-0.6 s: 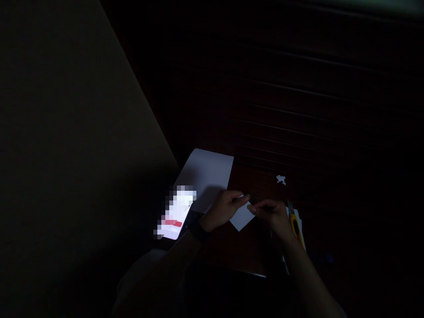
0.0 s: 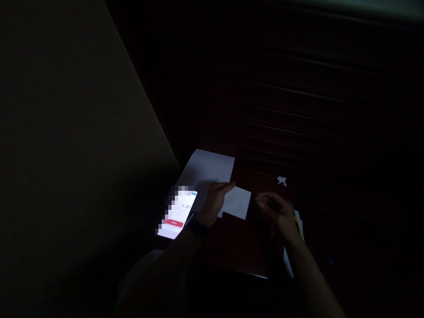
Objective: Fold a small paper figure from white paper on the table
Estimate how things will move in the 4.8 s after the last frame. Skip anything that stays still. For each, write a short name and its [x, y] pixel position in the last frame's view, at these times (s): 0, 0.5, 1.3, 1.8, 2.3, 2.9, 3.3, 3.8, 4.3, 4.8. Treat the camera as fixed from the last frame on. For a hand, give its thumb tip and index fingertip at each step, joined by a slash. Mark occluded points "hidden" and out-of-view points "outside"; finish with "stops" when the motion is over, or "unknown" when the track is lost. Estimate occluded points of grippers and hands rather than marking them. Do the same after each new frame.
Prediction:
small folded white paper: [237, 202] [237, 203] [247, 204] [252, 202] [251, 201] [252, 206] [259, 210] [241, 194] [246, 193] [245, 197]
left hand: [234, 183]/[233, 190] [233, 185]/[239, 192] [236, 187]/[244, 191] [238, 197]/[248, 192] [249, 204]/[251, 203] [248, 212]/[252, 206] [244, 205]/[252, 196] [244, 193]/[243, 183] [246, 194]/[247, 188] [242, 193]/[247, 189]
right hand: [262, 204]/[262, 197] [258, 205]/[257, 192] [261, 201]/[260, 197] [260, 200]/[258, 205] [258, 206]/[254, 203] [260, 212]/[253, 200] [266, 213]/[261, 212] [257, 210]/[246, 199] [251, 205]/[248, 201] [255, 201]/[258, 189]

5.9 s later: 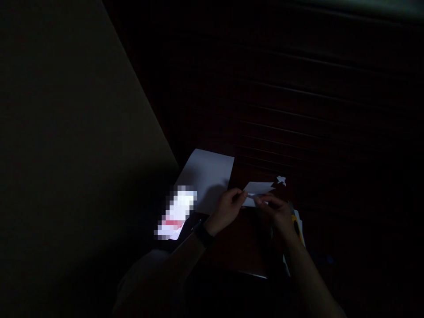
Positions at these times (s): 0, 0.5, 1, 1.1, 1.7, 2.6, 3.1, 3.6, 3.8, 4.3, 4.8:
left hand: [248, 194]/[249, 200] [248, 197]/[247, 199] [249, 199]/[248, 196] [248, 199]/[246, 193] stops

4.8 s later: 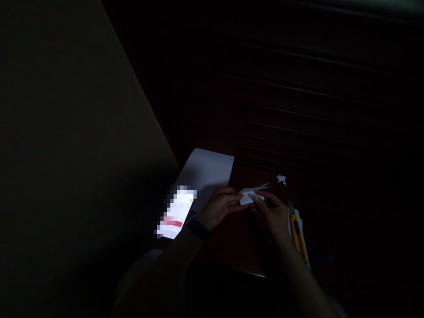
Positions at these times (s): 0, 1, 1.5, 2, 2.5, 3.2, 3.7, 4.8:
small folded white paper: [252, 194] [251, 198] [248, 192] [249, 194] [252, 196] [251, 194] [263, 199] [259, 204]
left hand: [243, 196]/[243, 194] [243, 197]/[244, 194] [247, 198]/[249, 195] [250, 200]/[250, 196] [251, 201]/[252, 204] [252, 202]/[253, 202] [252, 204]/[258, 196] [248, 199]/[251, 197]
right hand: [257, 198]/[256, 193] [257, 198]/[255, 195] [258, 198]/[258, 192] [260, 196]/[260, 191] [262, 195]/[263, 190] [264, 196]/[262, 192] [266, 197]/[266, 192] [273, 191]/[265, 191]

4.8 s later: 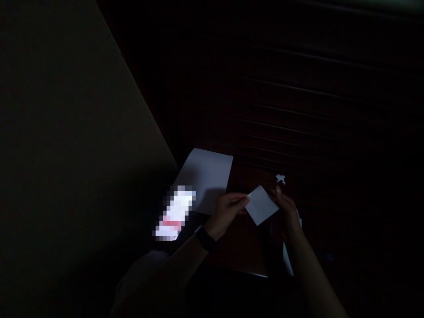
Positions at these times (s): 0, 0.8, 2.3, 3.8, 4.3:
small folded white paper: [260, 205] [256, 205] [250, 203] stops
right hand: [274, 191]/[266, 192] [261, 197]/[260, 193] [259, 200]/[258, 201] [257, 199]/[262, 205] [257, 199]/[262, 207]

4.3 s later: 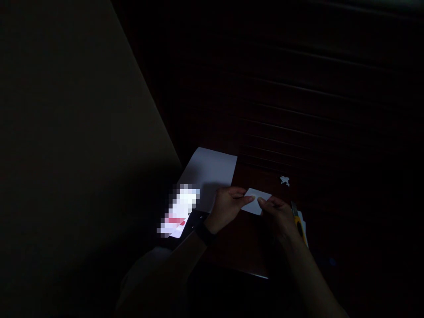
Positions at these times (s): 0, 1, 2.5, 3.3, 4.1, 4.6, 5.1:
small folded white paper: [256, 201] [251, 207] [254, 209] [255, 213] [253, 214] [256, 207] [254, 193]
left hand: [255, 197]/[251, 194] [249, 192]/[249, 194] [253, 204]/[251, 203] [253, 205]/[251, 205] [253, 215]/[253, 205] [253, 210]/[252, 196] [248, 193]/[250, 196]
right hand: [262, 200]/[267, 208] [259, 205]/[259, 202] [260, 207]/[262, 198] [261, 213]/[262, 203] [257, 216]/[258, 201] [262, 209]/[263, 199] [272, 204]/[274, 188]

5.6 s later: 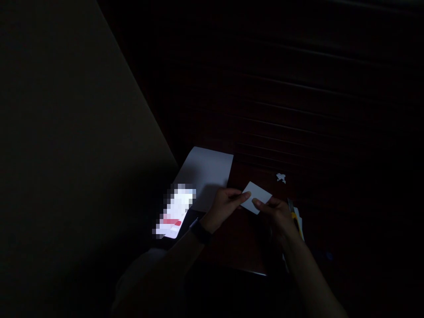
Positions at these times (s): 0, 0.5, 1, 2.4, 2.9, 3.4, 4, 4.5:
small folded white paper: [256, 198] [254, 200] [255, 202] [249, 204] [251, 199] [250, 205] stops
left hand: [250, 195]/[250, 200] [249, 195]/[249, 198] [250, 197]/[249, 200] [247, 195]/[244, 198] [248, 199]/[244, 185] [252, 206]/[249, 189] stops
right hand: [258, 203]/[257, 199] [255, 205]/[254, 202] [253, 205]/[258, 190] [261, 210]/[265, 195] [261, 204]/[265, 190] [259, 203]/[263, 190] [260, 200]/[265, 188] [257, 203]/[261, 191]

